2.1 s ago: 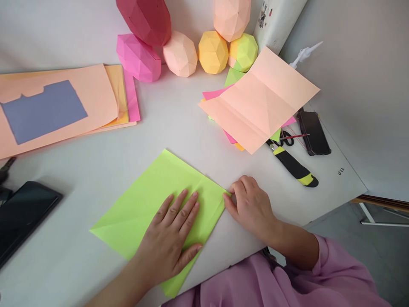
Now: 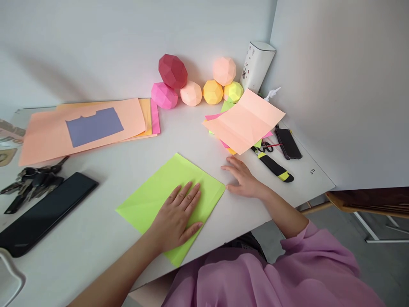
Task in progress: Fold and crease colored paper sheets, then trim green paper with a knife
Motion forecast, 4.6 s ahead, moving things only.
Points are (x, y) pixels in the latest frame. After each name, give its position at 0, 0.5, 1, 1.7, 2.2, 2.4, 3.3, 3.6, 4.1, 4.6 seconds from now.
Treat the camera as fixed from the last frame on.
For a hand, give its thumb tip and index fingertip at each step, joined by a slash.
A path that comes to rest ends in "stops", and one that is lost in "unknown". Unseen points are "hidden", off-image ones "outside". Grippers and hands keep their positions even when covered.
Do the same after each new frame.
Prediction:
lime green paper sheet: (173, 203) (175, 201) (171, 188) (174, 186) stops
right hand: (228, 185)/(221, 169) (224, 176)/(217, 170) (212, 191)/(202, 180) (204, 198)/(187, 191) (203, 198)/(187, 190) (203, 197)/(187, 190) (201, 197)/(187, 189) (202, 197)/(188, 189) (202, 198)/(188, 188) (199, 200)/(187, 188)

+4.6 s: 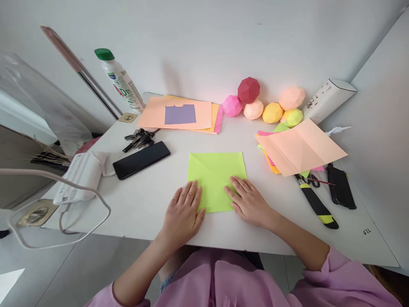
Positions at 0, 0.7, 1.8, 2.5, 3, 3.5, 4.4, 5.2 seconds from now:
lime green paper sheet: (217, 181) (216, 181) (218, 181) (218, 183) (218, 182) (218, 181) (197, 191) (200, 193)
left hand: (203, 208)/(201, 187) (203, 209)/(201, 189) (191, 209)/(194, 192) (189, 210)/(194, 191) (188, 210)/(195, 191) (188, 210)/(194, 191) (221, 206)/(224, 195) (207, 158)/(209, 160)
right hand: (232, 202)/(225, 188) (237, 206)/(235, 188) (203, 217)/(194, 214) (254, 215)/(246, 211) (231, 223)/(220, 216) (201, 219)/(195, 216) (247, 198)/(241, 187) (248, 199)/(241, 188)

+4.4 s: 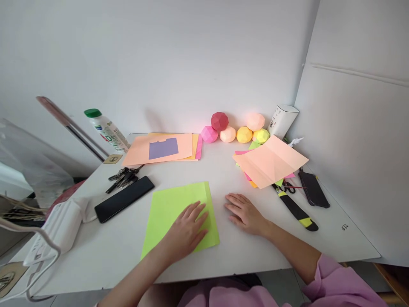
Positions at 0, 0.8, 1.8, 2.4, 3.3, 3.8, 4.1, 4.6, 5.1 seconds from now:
lime green paper sheet: (180, 218) (183, 220) (184, 221) (183, 221) (185, 222) (189, 230) (191, 235) (192, 228) (209, 186)
left hand: (205, 230)/(208, 217) (187, 184)/(191, 186) (189, 185)/(192, 188) (188, 188)/(192, 191) (189, 188)/(193, 191) (190, 188)/(197, 188) (195, 195)/(202, 191) (174, 189)/(184, 185) (183, 187)/(188, 188)
right hand: (230, 216)/(224, 206) (231, 217)/(224, 207) (232, 217)/(224, 207) (232, 217)/(224, 209) (232, 217)/(224, 211) (215, 205)/(214, 193) (216, 201)/(218, 190) (228, 200)/(234, 200) (243, 200)/(245, 199)

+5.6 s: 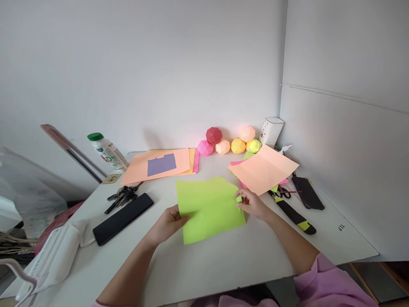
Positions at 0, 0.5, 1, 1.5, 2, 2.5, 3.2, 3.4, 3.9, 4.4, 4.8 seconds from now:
lime green paper sheet: (210, 209) (207, 240) (194, 186) (198, 183) (162, 183) (227, 235) (214, 232) (215, 229) (216, 224) (211, 222) (212, 219)
left hand: (193, 219)/(194, 209) (174, 203)/(179, 198) (210, 247)/(206, 208) (181, 197)/(181, 188) (155, 205)/(162, 196) (193, 240)/(201, 246) (197, 221)/(197, 229) (200, 214)/(203, 209) (204, 216)/(200, 198) (203, 214)/(199, 197) (201, 212)/(200, 200)
right hand: (236, 204)/(235, 199) (242, 200)/(239, 193) (224, 218)/(225, 198) (220, 228)/(215, 209) (221, 231)/(214, 225) unknown

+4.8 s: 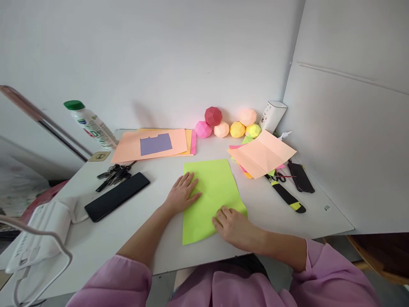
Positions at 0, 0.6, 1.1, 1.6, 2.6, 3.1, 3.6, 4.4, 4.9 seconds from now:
lime green paper sheet: (211, 199) (210, 185) (214, 193) (213, 191) (209, 189) stops
left hand: (200, 192)/(199, 181) (195, 222)/(193, 223) (194, 215)/(193, 215) (224, 242)/(221, 224) (226, 245)/(218, 218) (223, 241)/(215, 218) (221, 240)/(213, 219) (218, 239)/(206, 221) (221, 239)/(206, 222)
right hand: (224, 224)/(215, 220) (221, 212)/(229, 215) (223, 207)/(230, 207) (220, 203)/(211, 203) (219, 202)/(206, 202) (204, 205)/(193, 208) stops

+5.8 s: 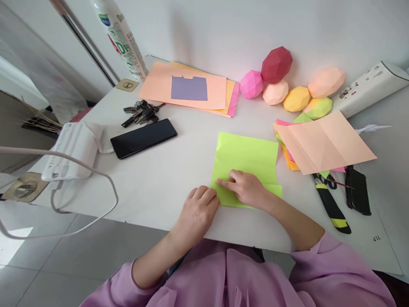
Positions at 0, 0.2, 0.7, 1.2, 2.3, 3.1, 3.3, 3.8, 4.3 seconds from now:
lime green paper sheet: (246, 170) (246, 170) (247, 172) (249, 174) (244, 178) (234, 181) (231, 179) (229, 179) (228, 177)
left hand: (214, 200)/(216, 206) (215, 198)/(216, 201) (208, 198)/(216, 190) (207, 198)/(214, 189) (206, 218)/(213, 201) (227, 213)/(231, 207) (233, 212)/(239, 203) (243, 210)/(244, 205) (243, 217)/(259, 203)
right hand: (232, 184)/(218, 183) (230, 184)/(219, 183) (230, 184)/(218, 183) (222, 205)/(219, 205) (283, 204)/(287, 190) (269, 201)/(268, 194) (268, 202)/(265, 199) (268, 202)/(264, 197) (269, 202)/(265, 194)

